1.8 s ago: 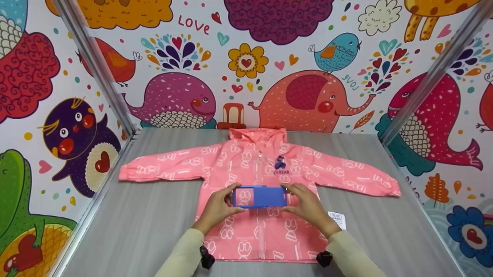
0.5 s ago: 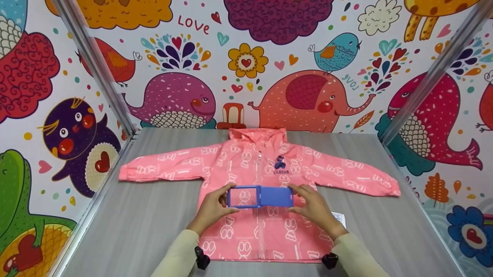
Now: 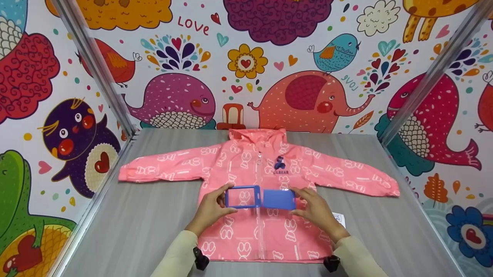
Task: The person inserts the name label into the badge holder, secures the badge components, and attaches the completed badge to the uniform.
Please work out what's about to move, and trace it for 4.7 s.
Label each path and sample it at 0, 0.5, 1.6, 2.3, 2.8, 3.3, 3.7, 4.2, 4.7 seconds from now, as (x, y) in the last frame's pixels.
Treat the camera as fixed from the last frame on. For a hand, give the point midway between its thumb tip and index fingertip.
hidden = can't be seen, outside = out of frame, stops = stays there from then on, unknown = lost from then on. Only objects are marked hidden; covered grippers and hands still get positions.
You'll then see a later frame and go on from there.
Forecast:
right hand: (290, 204) (290, 207) (290, 210) (290, 210) (290, 211) (290, 211) (290, 211) (292, 210) (311, 206)

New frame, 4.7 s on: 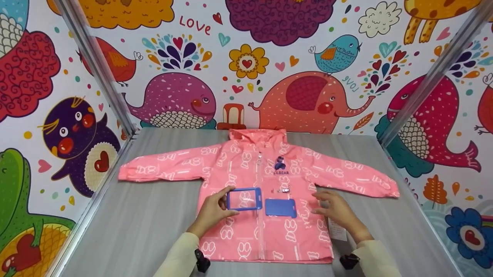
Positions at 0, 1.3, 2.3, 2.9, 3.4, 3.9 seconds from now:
right hand: (312, 206) (339, 223) (340, 223) (341, 221) (339, 216) (340, 213)

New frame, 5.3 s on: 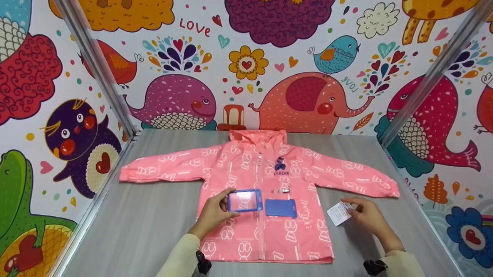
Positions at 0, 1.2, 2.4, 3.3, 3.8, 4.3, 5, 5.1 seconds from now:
white printed name label: (340, 213) (320, 199) (292, 193) (278, 195) (276, 197) (274, 197) (270, 199) (269, 199)
right hand: (345, 208) (328, 197) (301, 193) (287, 195) (284, 198) (282, 200) (278, 200) (277, 201)

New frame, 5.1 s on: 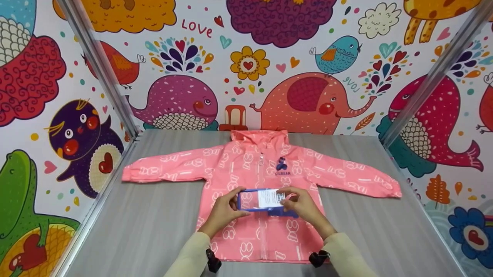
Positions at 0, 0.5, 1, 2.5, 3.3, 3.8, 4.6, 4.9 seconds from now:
white printed name label: (271, 199) (268, 199) (265, 199) (262, 201) (261, 201) (260, 201) (259, 201) (256, 200)

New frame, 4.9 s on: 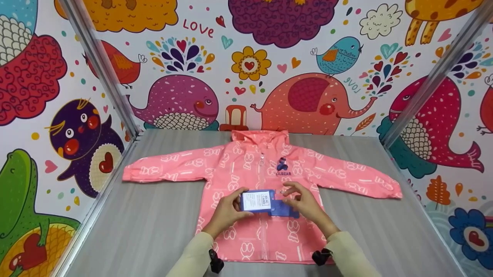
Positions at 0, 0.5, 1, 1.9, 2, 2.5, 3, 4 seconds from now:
solid blue badge back cover: (283, 209) (284, 208) (283, 208) (284, 206) (284, 206) (285, 206) (285, 207) (286, 195)
right hand: (283, 195) (292, 205) (293, 209) (294, 211) (295, 210) (293, 210) (294, 210) (297, 201)

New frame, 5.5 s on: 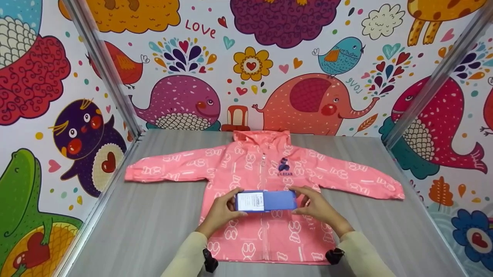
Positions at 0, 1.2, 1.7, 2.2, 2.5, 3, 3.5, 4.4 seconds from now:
solid blue badge back cover: (280, 200) (276, 201) (275, 201) (272, 201) stops
right hand: (290, 203) (287, 203) (285, 203) (283, 203) (281, 204) (279, 204) (281, 204) (284, 204)

